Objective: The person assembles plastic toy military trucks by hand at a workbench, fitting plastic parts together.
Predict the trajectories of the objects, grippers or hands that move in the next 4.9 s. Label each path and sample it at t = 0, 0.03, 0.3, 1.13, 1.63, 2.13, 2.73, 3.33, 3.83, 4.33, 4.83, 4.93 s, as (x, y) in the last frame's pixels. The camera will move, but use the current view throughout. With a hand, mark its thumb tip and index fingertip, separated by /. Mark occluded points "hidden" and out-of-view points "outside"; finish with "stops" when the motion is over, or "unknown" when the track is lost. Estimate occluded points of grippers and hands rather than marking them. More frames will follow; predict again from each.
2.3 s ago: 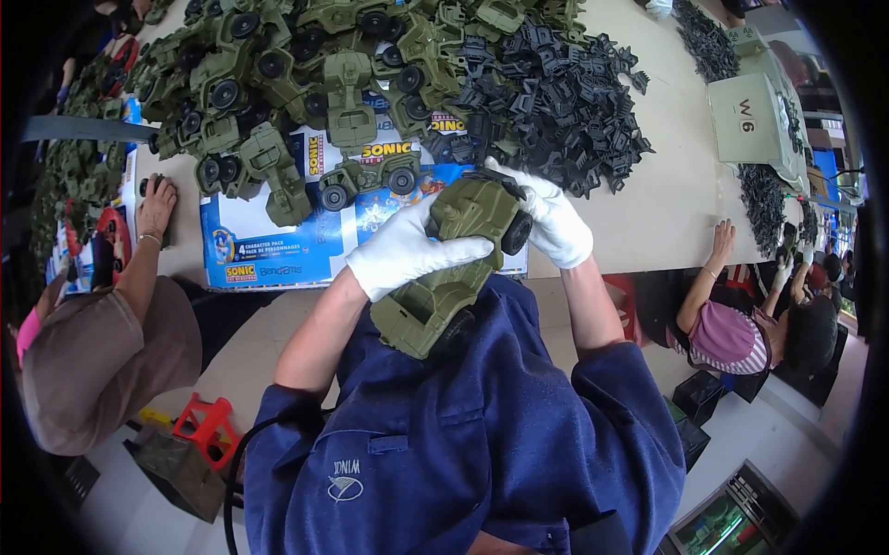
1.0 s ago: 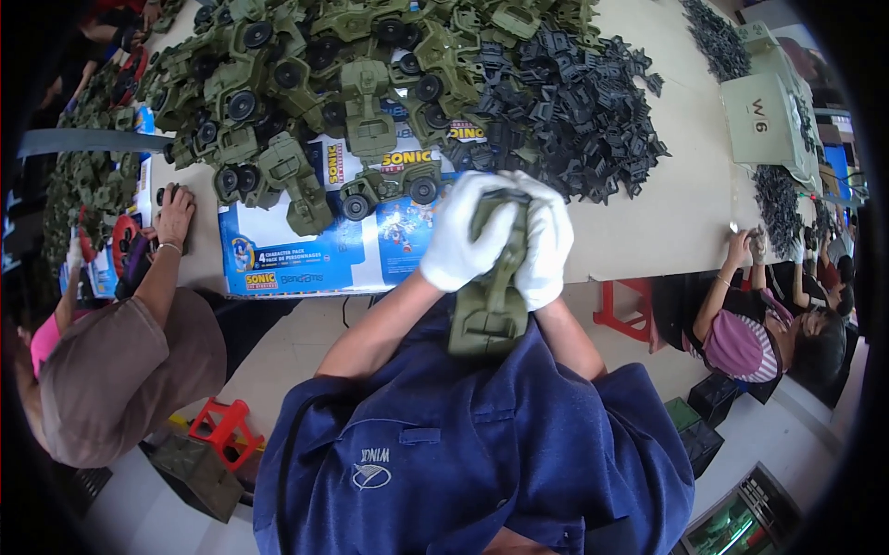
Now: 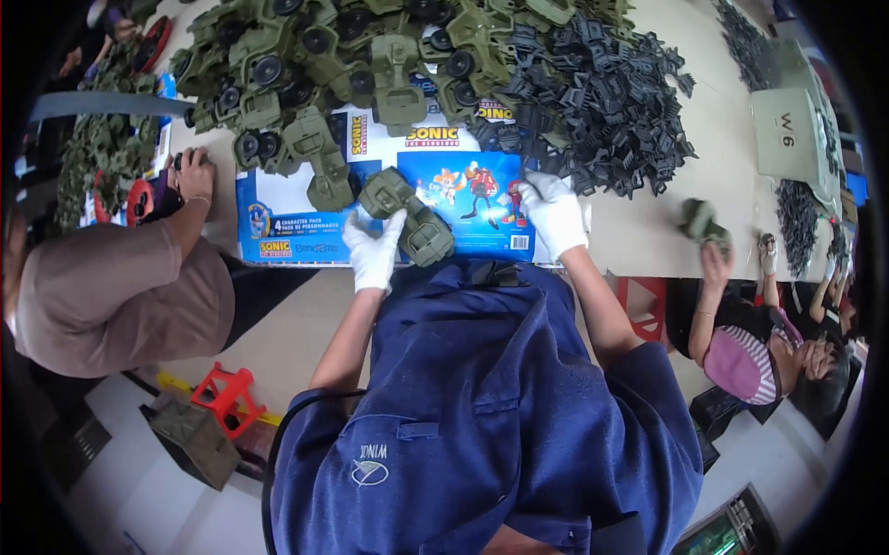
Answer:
green toy truck: (406, 216) (405, 217) (406, 208) (442, 230) (452, 237) (452, 241) (488, 231) (492, 238) (621, 253) (764, 219) stops
green toy truck: (399, 80) (399, 80) (399, 80) (399, 80) (399, 80) (399, 80) (399, 80) (399, 80) (399, 80) (398, 102) (405, 163) (407, 169)
black plastic bumper part: hidden hidden (530, 197) (506, 200) (519, 160) (516, 167) (502, 140) (477, 161) hidden hidden hidden hidden
left hand: (397, 217)/(362, 207) (400, 212)/(364, 205) (419, 192)/(379, 179) (463, 249)/(466, 169) (478, 234)/(479, 185) (481, 236)/(482, 187) (487, 209)/(483, 141) (463, 176)/(464, 150) (424, 117)/(382, 95) (416, 153)/(387, 119) (417, 151)/(379, 129) (415, 157)/(388, 133)
right hand: (519, 185)/(523, 173) (524, 185)/(524, 180) (535, 193)/(530, 196) (514, 178)/(499, 152) (533, 180)/(514, 145) (535, 187)/(510, 158) (504, 236)/(501, 132) (490, 179)/(491, 147) (663, 231)/(657, 227) (557, 202)/(580, 184) (542, 201)/(562, 184) (548, 201)/(559, 189)

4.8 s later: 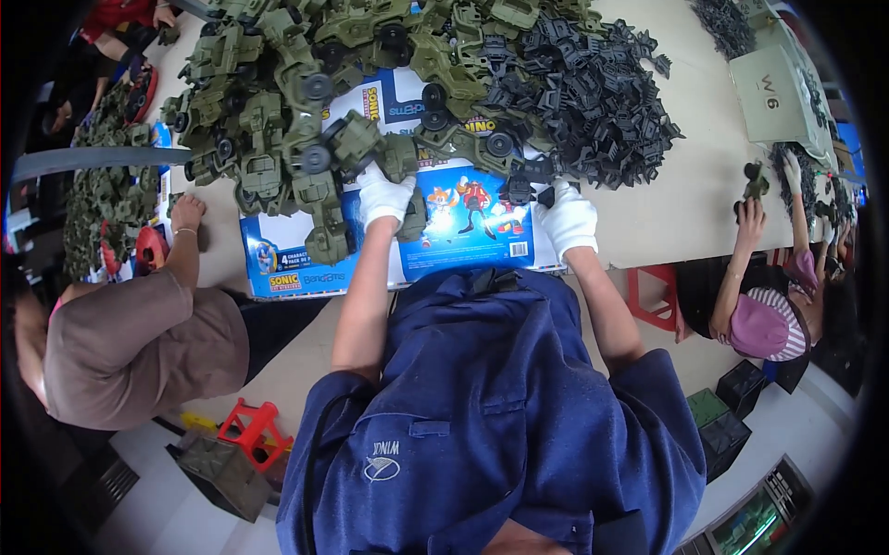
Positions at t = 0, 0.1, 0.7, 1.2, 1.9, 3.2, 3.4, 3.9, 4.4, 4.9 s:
green toy truck: (401, 185) (404, 190) (429, 245) (428, 247) (446, 257) (468, 253) (465, 253) (477, 253) (468, 263) (622, 253)
black plastic bumper part: hidden hidden (520, 193) (503, 214) (489, 222) (519, 174) (515, 171) (481, 168) (465, 184) hidden
left hand: (413, 171)/(374, 155) (412, 177)/(383, 157) (435, 252)/(427, 195) (439, 257)/(429, 196) (459, 269)/(456, 201) (473, 248)/(462, 186) (475, 250)/(467, 182) (477, 217)/(452, 147) (460, 202)/(455, 171) (408, 211)/(392, 202)
right hand: (541, 206)/(558, 187) (546, 205)/(556, 192) (522, 220)/(544, 205) (509, 237)/(509, 205) (498, 189)/(491, 172) (536, 187)/(505, 162) (530, 195)/(507, 151) (498, 259)/(487, 153) (476, 206)/(479, 168) (661, 221)/(652, 213)

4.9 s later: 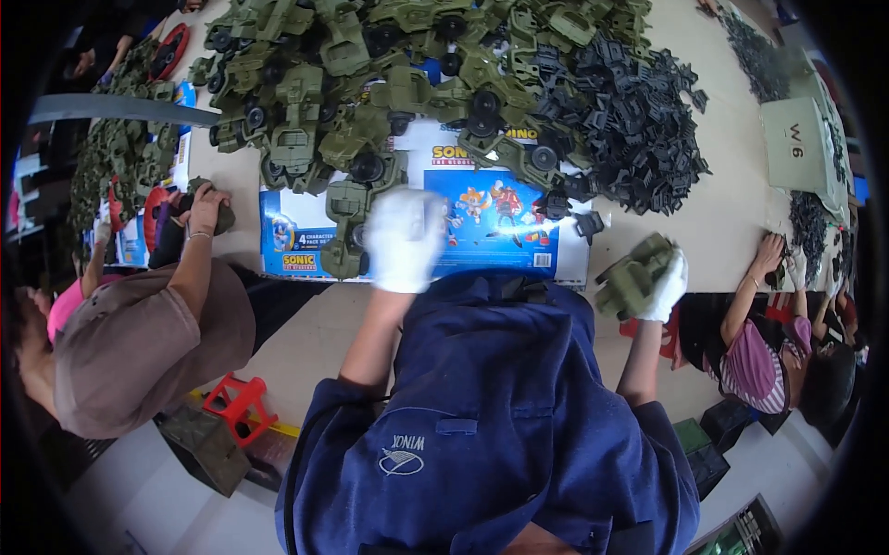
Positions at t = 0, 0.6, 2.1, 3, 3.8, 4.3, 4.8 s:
green toy truck: (635, 276) (648, 242) (648, 242) hidden hidden hidden hidden
green toy truck: (353, 225) (379, 232) (453, 246) (517, 270) (544, 277) (540, 294) (719, 199)
green toy truck: (356, 139) (356, 139) (356, 139) (356, 139) (356, 139) (356, 139) (425, 170)
black plastic bumper part: (589, 225) (586, 223) (574, 221) (566, 198) (559, 185) (546, 207) hidden
left hand: (441, 210)/(425, 198) (377, 216)/(371, 218) (454, 257)/(440, 193) (518, 266)/(507, 185) (525, 236)/(505, 151) (521, 216)/(525, 192) (470, 196)/(440, 160)
right hand: (676, 251)/(668, 241) (586, 226)/(608, 204) (564, 224)/(576, 207) (575, 200)/(552, 171) (537, 268)/(544, 163) (533, 255)/(553, 188) (739, 220)/(728, 205)

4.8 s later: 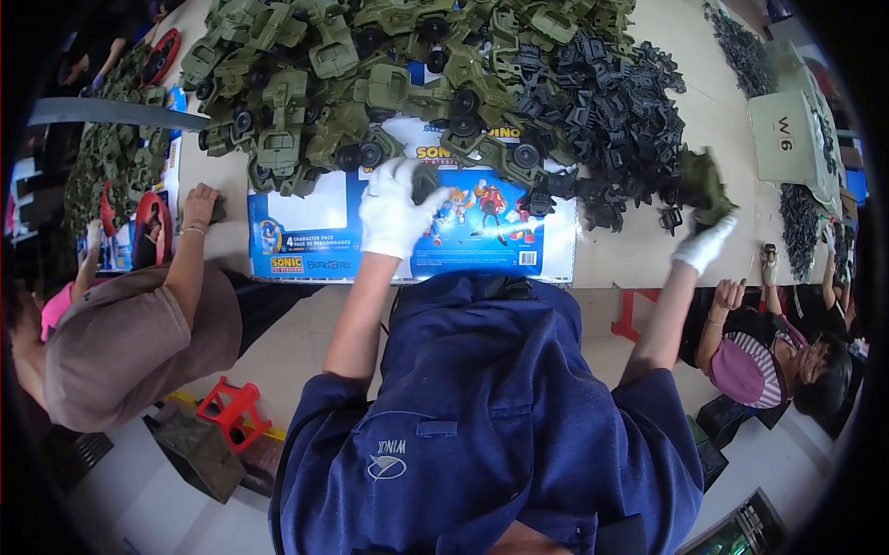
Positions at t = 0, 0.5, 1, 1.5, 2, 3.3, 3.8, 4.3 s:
green toy truck: (706, 189) (761, 229) (761, 229) (761, 229) hidden hidden hidden hidden
green toy truck: (410, 169) (412, 213) (447, 230) (449, 231) (478, 264) (525, 259) (509, 282) (705, 186)
black plastic bumper part: (670, 219) (665, 219) (648, 213) (670, 214) (548, 208) (545, 172) (527, 195) hidden
left hand: (455, 194)/(425, 159) (423, 262)/(408, 244) (455, 248)/(439, 191) (465, 240)/(444, 181) (490, 268)/(489, 217) (532, 240)/(509, 171) (518, 225)/(517, 181) (504, 123)/(467, 86)
right hand: (730, 213)/(718, 199) (644, 218)/(651, 209) (634, 216)/(644, 211) (650, 208)/(663, 199) (560, 215)/(549, 177) (527, 266)/(544, 162) (516, 237)/(542, 181) (737, 207)/(722, 194)

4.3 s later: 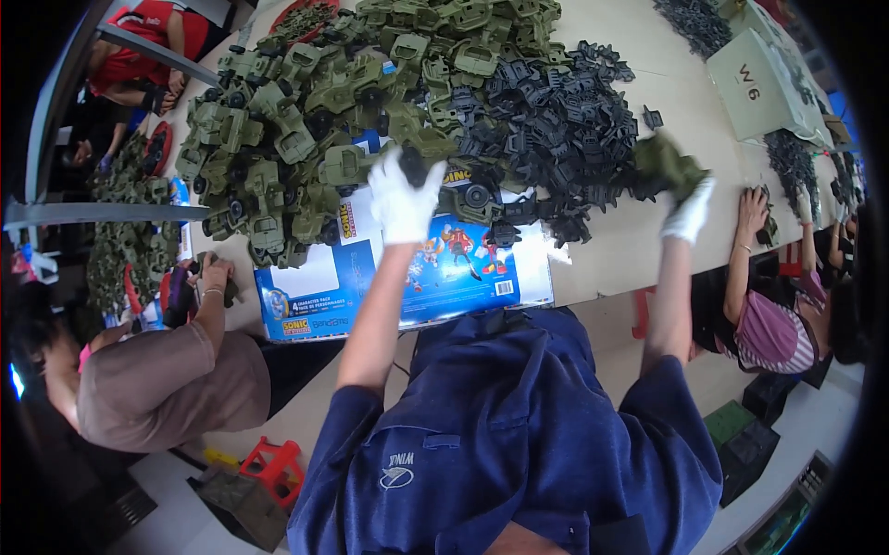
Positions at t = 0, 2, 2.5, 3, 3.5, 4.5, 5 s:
green toy truck: (668, 168) (648, 57) hidden hidden hidden hidden hidden
green toy truck: (421, 142) (491, 289) (549, 297) (559, 281) (578, 292) (675, 96) (675, 96)
green toy truck: (465, 198) (465, 198) (465, 198) (465, 198) (465, 198) (455, 206) (436, 239)
black plastic bumper part: hidden (531, 210) (578, 211) (575, 200) (569, 221) hidden hidden
left hand: (447, 170)/(407, 145) (518, 288)/(498, 237) (581, 284)/(555, 249) (590, 267)/(549, 235) (590, 257)/(558, 206) (440, 224)/(436, 193) (456, 267)/(430, 267)
right hand: (707, 178)/(690, 169) (554, 225)/(533, 193) (606, 224)/(568, 201) (594, 254)/(574, 189) (576, 278)/(576, 197) (555, 239)/(566, 212) (573, 220)/(575, 199)

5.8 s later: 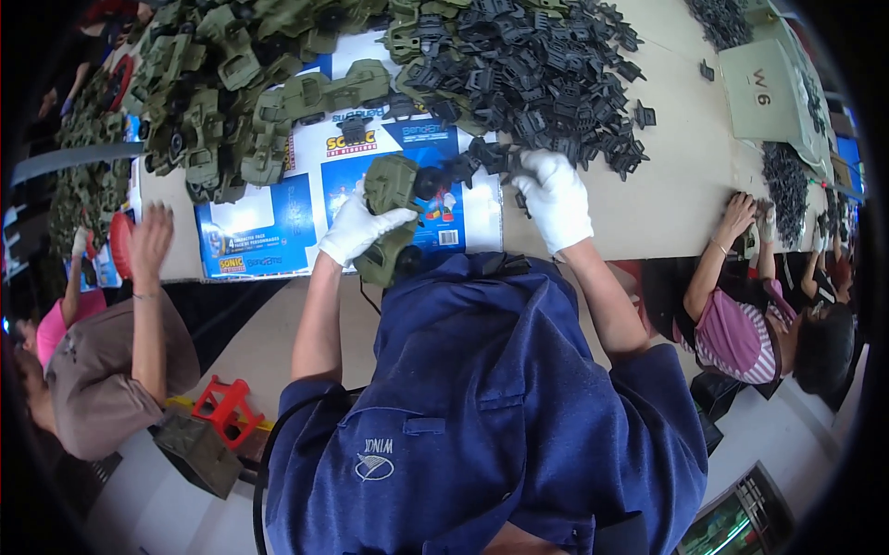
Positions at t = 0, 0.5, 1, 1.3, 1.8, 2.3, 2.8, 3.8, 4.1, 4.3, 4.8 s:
green toy truck: (388, 218) (440, 241) (449, 244) (452, 242) (482, 238) (483, 242) (675, 118) (710, 89) hidden hidden hidden
green toy truck: (333, 93) (333, 93) (333, 93) (333, 93) (333, 93) (333, 93) (306, 108) (350, 178) (451, 225) (462, 222) (463, 231)
black plastic bumper part: (517, 169) (478, 157) (490, 153) (489, 152) (488, 145) (483, 154) hidden hidden hidden hidden hidden
black plastic bumper part: hidden hidden hidden hidden hidden hidden hidden (548, 163) (534, 125) (526, 157) (508, 141)
left hand: (411, 214)/(394, 182) (467, 241)/(456, 199) (481, 226)/(469, 183) (480, 226)/(470, 184) (492, 209)/(465, 130) (489, 190)/(473, 145) (362, 69)/(339, 54) (374, 190)/(355, 154) (470, 244)/(453, 165) (477, 242)/(462, 155) (493, 233)/(484, 166)
right hand: (520, 181)/(523, 152) (498, 181)/(481, 147) (519, 174)/(501, 144) (517, 176)/(500, 150) (497, 238)/(495, 132) (499, 181)/(504, 137) (702, 151)/(689, 143) (562, 162)/(565, 151) (552, 126)/(548, 108) (523, 143)/(521, 127) (532, 173)/(501, 125)

